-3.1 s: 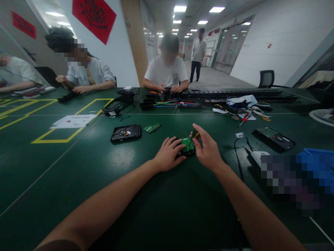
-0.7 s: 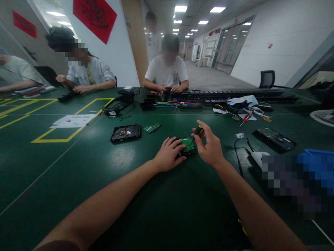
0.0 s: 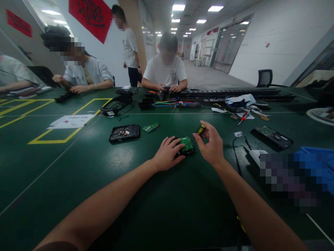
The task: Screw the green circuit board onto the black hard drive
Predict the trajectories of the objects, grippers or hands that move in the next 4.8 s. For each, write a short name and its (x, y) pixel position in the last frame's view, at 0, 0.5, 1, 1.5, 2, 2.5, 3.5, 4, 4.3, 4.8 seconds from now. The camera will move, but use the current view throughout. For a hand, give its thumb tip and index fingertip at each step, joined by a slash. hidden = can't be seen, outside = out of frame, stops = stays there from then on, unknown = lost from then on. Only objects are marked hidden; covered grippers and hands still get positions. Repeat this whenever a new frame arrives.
right hand: (197, 135)/(202, 122) (197, 135)/(203, 122) (198, 134)/(204, 121) (199, 135)/(204, 119) (198, 135)/(203, 119) (197, 137)/(199, 122) (196, 137)/(195, 123) (194, 138)/(193, 126) (195, 138)/(196, 122) (196, 137)/(196, 123)

